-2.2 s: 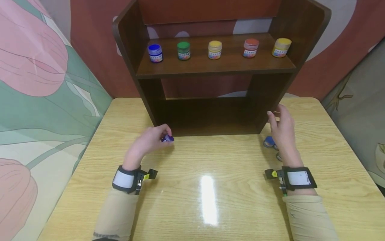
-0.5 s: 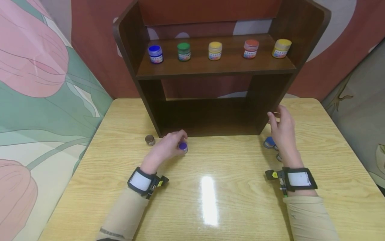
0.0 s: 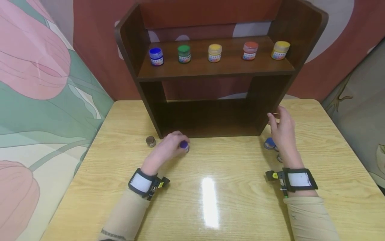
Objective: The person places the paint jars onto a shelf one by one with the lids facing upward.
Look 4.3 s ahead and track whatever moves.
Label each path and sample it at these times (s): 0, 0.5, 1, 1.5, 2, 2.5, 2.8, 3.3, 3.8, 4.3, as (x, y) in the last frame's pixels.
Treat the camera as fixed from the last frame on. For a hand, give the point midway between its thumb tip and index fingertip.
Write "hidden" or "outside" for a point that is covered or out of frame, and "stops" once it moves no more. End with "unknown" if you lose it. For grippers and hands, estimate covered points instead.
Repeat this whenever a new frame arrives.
small paint jar with dark blue lid: (184, 146) (184, 142) (182, 139) (177, 128) (177, 123) hidden hidden hidden hidden hidden
left hand: (190, 146) (190, 143) (186, 141) (181, 127) (176, 122) (172, 120) (173, 119) (173, 119) (173, 118) (176, 117)

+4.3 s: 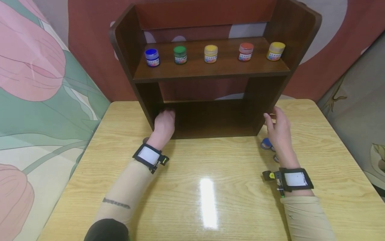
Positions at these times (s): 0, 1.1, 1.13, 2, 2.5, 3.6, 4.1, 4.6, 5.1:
small paint jar with brown lid: (146, 141) (146, 141) (146, 141) (147, 142) (147, 142) (173, 144) (178, 148) stops
left hand: (173, 118) (156, 138) (154, 138) (152, 144) (151, 143) (177, 148) (184, 149) stops

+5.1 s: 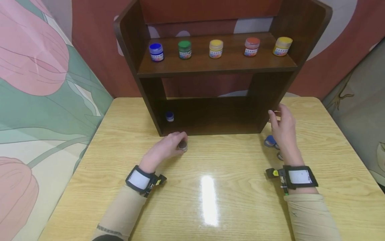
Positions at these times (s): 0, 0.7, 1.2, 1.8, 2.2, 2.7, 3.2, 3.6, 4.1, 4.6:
small paint jar with brown lid: (183, 145) (187, 134) (186, 126) (187, 121) (186, 120) (185, 118) (186, 117) stops
left hand: (187, 148) (191, 136) (189, 125) (190, 120) (188, 119) (188, 117) (189, 116) stops

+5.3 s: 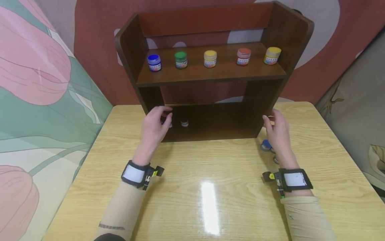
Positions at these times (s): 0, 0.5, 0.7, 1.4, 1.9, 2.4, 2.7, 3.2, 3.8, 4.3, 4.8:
small paint jar with bright blue lid: (266, 145) (266, 145) (266, 145) (266, 145) (266, 145) (263, 145) (262, 145) (257, 142) (254, 140) (251, 140) (250, 142)
left hand: (172, 111) (148, 105) (153, 107) stops
right hand: (268, 112) (267, 114) (266, 114) (265, 132) (262, 144) (265, 145) (263, 145) (256, 142) (251, 141) (250, 142) (248, 144)

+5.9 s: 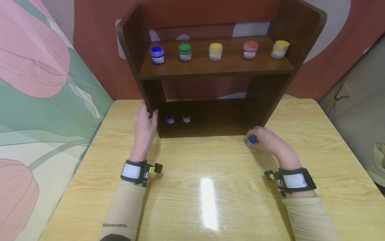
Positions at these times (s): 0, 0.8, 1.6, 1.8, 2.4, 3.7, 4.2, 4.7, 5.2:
small paint jar with bright blue lid: (251, 141) (242, 133) (229, 129) (224, 127) (216, 123) (208, 119) stops
right hand: (250, 142) (242, 132) (229, 128) (225, 127) (217, 122) (208, 119) stops

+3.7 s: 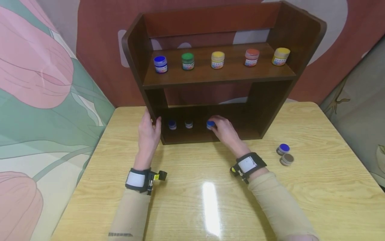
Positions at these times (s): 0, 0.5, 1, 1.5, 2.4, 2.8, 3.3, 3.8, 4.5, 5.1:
small paint jar with brown lid: (287, 159) (287, 159) (287, 159) (287, 159) (287, 159) (287, 159) (287, 159) (287, 159) (286, 159) (282, 150)
right hand: (211, 124) (209, 123) (209, 123) (209, 122) (213, 122) (226, 128) (251, 141) (278, 153) (286, 159) (282, 154)

